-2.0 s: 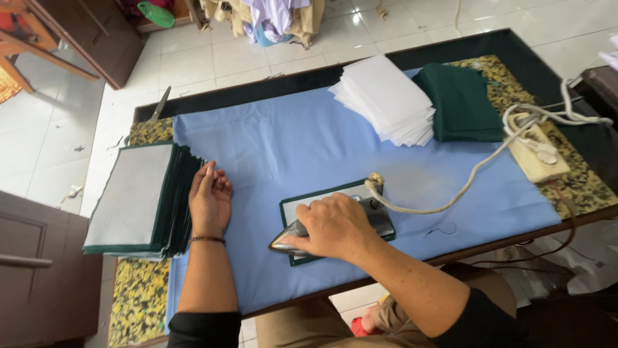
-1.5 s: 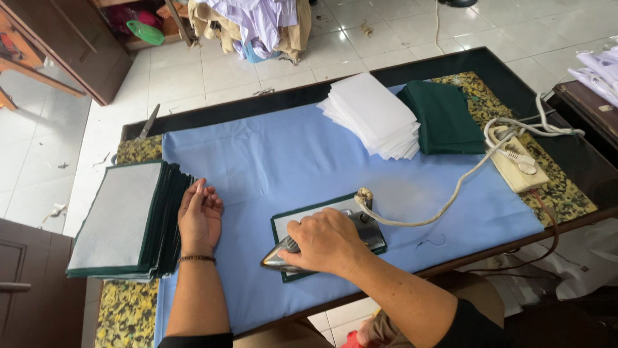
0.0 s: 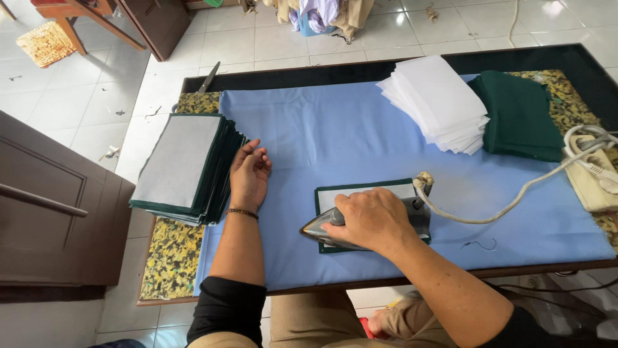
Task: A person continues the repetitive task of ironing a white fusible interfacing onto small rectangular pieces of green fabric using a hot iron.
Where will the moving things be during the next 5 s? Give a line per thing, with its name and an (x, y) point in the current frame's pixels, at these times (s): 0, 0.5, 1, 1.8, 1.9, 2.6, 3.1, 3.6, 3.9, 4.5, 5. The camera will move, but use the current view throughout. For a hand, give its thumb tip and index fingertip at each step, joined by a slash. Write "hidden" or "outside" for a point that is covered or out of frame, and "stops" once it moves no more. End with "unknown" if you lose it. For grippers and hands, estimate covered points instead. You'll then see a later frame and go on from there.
gray and chrome electric iron: (368, 220) (368, 233) (346, 201) (356, 195) (365, 195) (373, 222) (370, 227) (366, 225) (366, 224) (365, 229) (418, 216)
right hand: (330, 231)/(352, 222) (334, 257)/(355, 240) (308, 201)/(334, 197) (317, 189)/(341, 185) (323, 186)/(351, 185) (329, 232)/(349, 224) (317, 234)/(355, 228) (327, 237)/(351, 228) (329, 238)/(354, 228) (330, 243)/(354, 234) (379, 215)/(407, 211)

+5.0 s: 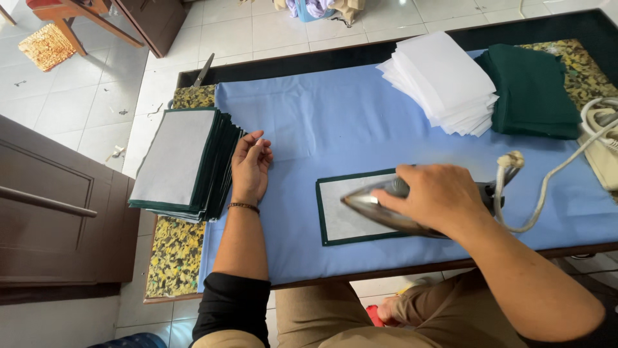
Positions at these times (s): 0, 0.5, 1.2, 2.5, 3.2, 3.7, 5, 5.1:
gray and chrome electric iron: (421, 203) (408, 192) (407, 194) (408, 193) (411, 194) (405, 194) (456, 176) (457, 175)
left hand: (263, 146)/(262, 138) (276, 149)/(269, 136) (173, 86)/(160, 72) (255, 138)/(247, 119) (292, 164)/(287, 150) (326, 202)/(318, 178) (334, 232)/(329, 209) (309, 231)/(300, 211)
right hand: (380, 204)/(410, 198) (363, 182)/(390, 181) (367, 188)/(391, 187) (362, 183)/(391, 182) (370, 186)/(392, 183) (362, 186)/(390, 182) (412, 155)/(444, 157) (414, 160)/(448, 164)

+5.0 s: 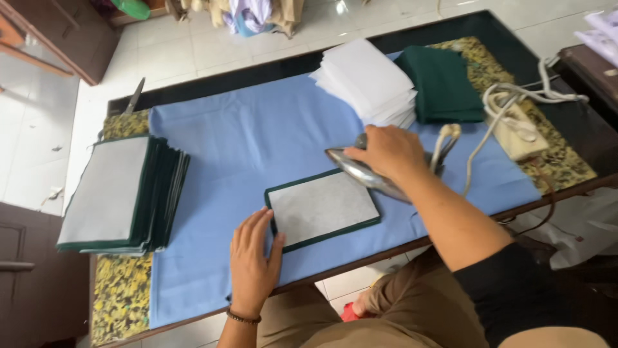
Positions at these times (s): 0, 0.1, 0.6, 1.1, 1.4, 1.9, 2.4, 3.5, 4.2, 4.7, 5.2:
gray and chrome electric iron: (385, 168) (384, 167) (308, 217) (317, 214) (329, 203) (323, 208) (317, 210) (304, 216) (333, 195) (384, 171) (349, 198)
left hand: (280, 240)/(273, 219) (254, 245)/(242, 226) (212, 258)/(188, 247) (331, 96)/(285, 53) (299, 63)/(274, 79) (309, 65)/(297, 50) (300, 51)/(284, 34) (194, 169)/(199, 165) (211, 174)/(214, 169) stops
right hand: (344, 155)/(373, 152) (345, 159)/(376, 159) (271, 236)/(292, 218) (282, 224)/(293, 223) (298, 216)/(308, 218) (278, 228)/(293, 224) (277, 235)/(296, 226) (266, 243)/(291, 219) (292, 199)/(316, 186) (342, 158)/(372, 152) (317, 213)/(337, 192)

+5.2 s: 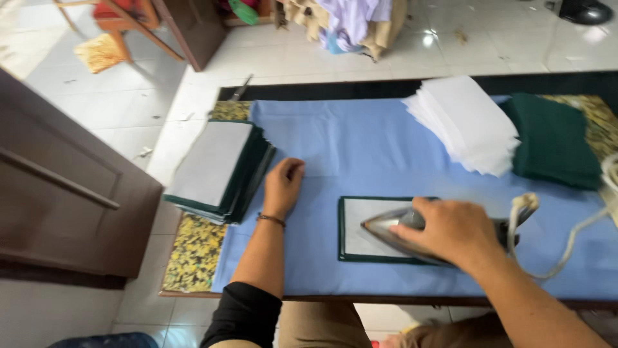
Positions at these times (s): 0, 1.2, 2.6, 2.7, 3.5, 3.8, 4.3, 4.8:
gray and chrome electric iron: (437, 232) (409, 247) (550, 225) stops
left hand: (302, 174)/(304, 169) (342, 210)/(331, 179) (360, 214)/(362, 198) (363, 217)/(364, 197) (361, 218)/(356, 209) stops
right hand: (397, 237)/(420, 223) (370, 260)/(401, 247) (500, 199)/(541, 209) (500, 198)/(541, 208) unknown

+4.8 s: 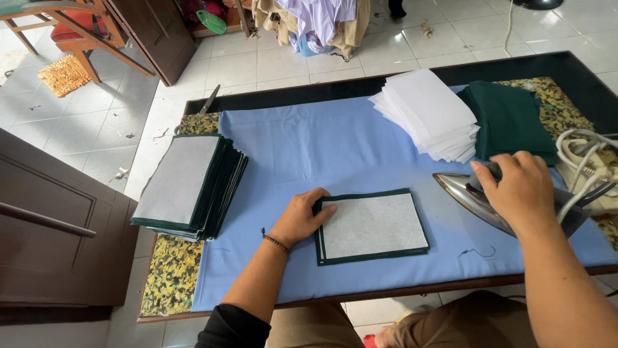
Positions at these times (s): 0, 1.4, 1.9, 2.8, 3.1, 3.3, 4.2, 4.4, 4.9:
gray and chrome electric iron: (507, 199) (383, 227) (383, 231) (368, 204) (377, 200) (383, 197) (412, 195) (437, 197) (456, 210)
left hand: (335, 214)/(330, 207) (261, 175)/(221, 154) (264, 180)/(236, 160) (271, 182)/(268, 169) (272, 184)/(271, 173) (283, 188)/(278, 177) (338, 240)/(334, 222) (338, 240)/(334, 221) (330, 229)/(334, 222)
right hand: (476, 173)/(494, 168) (344, 230)/(366, 232) (343, 235)/(367, 236) (328, 196)/(352, 196) (339, 190)/(365, 189) (345, 185)/(374, 188) (372, 177)/(404, 182) (397, 175)/(431, 182) (413, 195)/(451, 200)

